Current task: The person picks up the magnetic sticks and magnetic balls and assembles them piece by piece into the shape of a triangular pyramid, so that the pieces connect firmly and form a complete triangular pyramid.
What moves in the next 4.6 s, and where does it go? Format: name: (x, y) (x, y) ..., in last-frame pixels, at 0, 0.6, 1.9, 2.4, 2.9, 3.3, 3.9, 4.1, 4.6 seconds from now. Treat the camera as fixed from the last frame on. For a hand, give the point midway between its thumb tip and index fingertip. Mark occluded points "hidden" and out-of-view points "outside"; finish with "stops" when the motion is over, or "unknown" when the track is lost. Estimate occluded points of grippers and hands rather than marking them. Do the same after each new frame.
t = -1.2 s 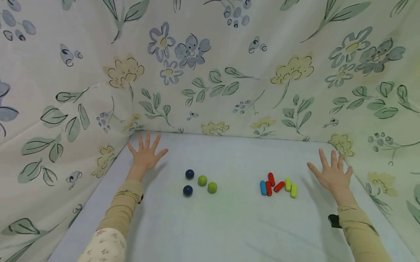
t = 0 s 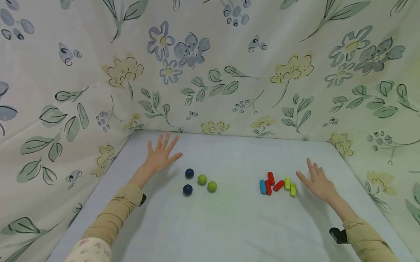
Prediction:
green magnetic ball: (212, 186) (212, 186) (212, 186) (212, 186) (212, 186) (213, 186) (219, 183) (223, 184) (228, 185)
left hand: (178, 145) (195, 152) (217, 178) (215, 186) (214, 187) (214, 187) (219, 185) (223, 186) (228, 187)
right hand: (305, 166) (299, 178) (297, 190) stops

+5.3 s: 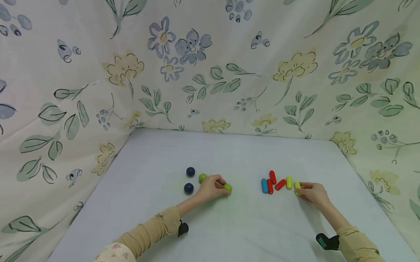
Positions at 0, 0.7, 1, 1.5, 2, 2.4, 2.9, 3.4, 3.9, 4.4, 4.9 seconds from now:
yellow magnetic stick: (297, 188) (298, 188) (299, 187) (296, 183) (284, 184) (273, 186) (262, 188) (253, 191) (245, 192) (238, 192) (238, 192)
right hand: (300, 188) (300, 188) (302, 188) (298, 184) (284, 185) (275, 188) (263, 190) (254, 192) (246, 193) (238, 193) (239, 194)

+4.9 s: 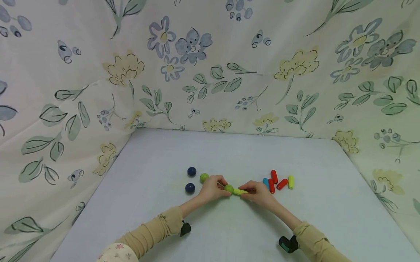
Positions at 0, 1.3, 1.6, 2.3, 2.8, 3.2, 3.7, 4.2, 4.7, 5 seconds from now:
green magnetic ball: (229, 189) (227, 200) (227, 201) (215, 201) (210, 203) (206, 204) stops
green magnetic ball: (204, 178) (204, 178) (204, 178) (204, 178) (204, 178) (204, 178) (204, 179) (205, 178) (209, 177) (218, 176)
yellow magnetic stick: (240, 192) (237, 195) (236, 194) (224, 193) (219, 194) (214, 195) stops
left hand: (229, 192) (229, 201) (229, 203) (216, 204) (210, 204) (206, 206) stops
right hand: (240, 193) (236, 195) (236, 194) (235, 189) (225, 179) (213, 176) (205, 177) (203, 178) (208, 177) (216, 176)

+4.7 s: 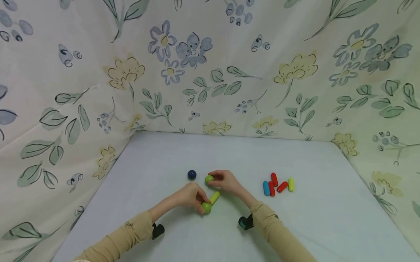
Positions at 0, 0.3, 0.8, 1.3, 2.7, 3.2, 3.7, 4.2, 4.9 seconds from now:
green magnetic ball: (206, 208) (206, 208) (210, 207) (215, 205) stops
green magnetic ball: (209, 180) (218, 179) (231, 180) (236, 183) (230, 186) stops
yellow magnetic stick: (215, 198) (214, 198) (219, 197) (224, 196) stops
left hand: (206, 209) (206, 210) (210, 209) (216, 207) stops
right hand: (208, 180) (217, 179) (230, 180) (236, 183) (231, 186) (231, 186) (236, 183) (249, 179) (284, 171)

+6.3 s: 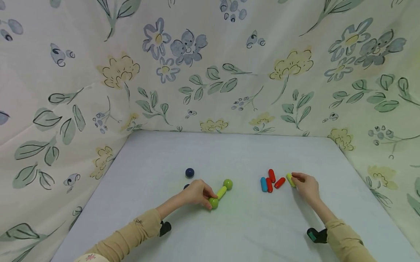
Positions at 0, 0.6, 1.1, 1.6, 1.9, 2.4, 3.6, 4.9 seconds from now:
yellow magnetic stick: (291, 180) (290, 180) (291, 177) (290, 177) (291, 177) (289, 177) (264, 177) (241, 187)
right hand: (294, 178) (293, 181) (294, 177) (293, 177) (294, 178) (292, 178) (266, 178) (242, 189)

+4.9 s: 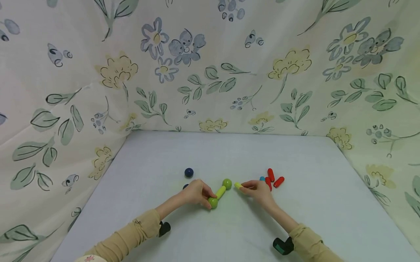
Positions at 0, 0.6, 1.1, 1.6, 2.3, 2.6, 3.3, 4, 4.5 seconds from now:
green magnetic ball: (213, 202) (213, 202) (213, 203) (215, 205) (218, 208) (225, 214) (232, 218) (236, 222) (225, 227)
green magnetic ball: (227, 184) (227, 184) (227, 184) (227, 184) (226, 185) (222, 189) (221, 193) (219, 200) (208, 205)
yellow magnetic stick: (221, 192) (221, 192) (221, 192) (221, 192) (222, 195) (224, 199) (226, 205) (227, 211) (216, 216)
yellow magnetic stick: (240, 187) (235, 189) (236, 190) (236, 191) (235, 189) (231, 188) (230, 191) (227, 193) (218, 197)
right hand: (241, 188) (237, 191) (238, 193) (238, 194) (236, 190) (233, 189) (230, 190) stops

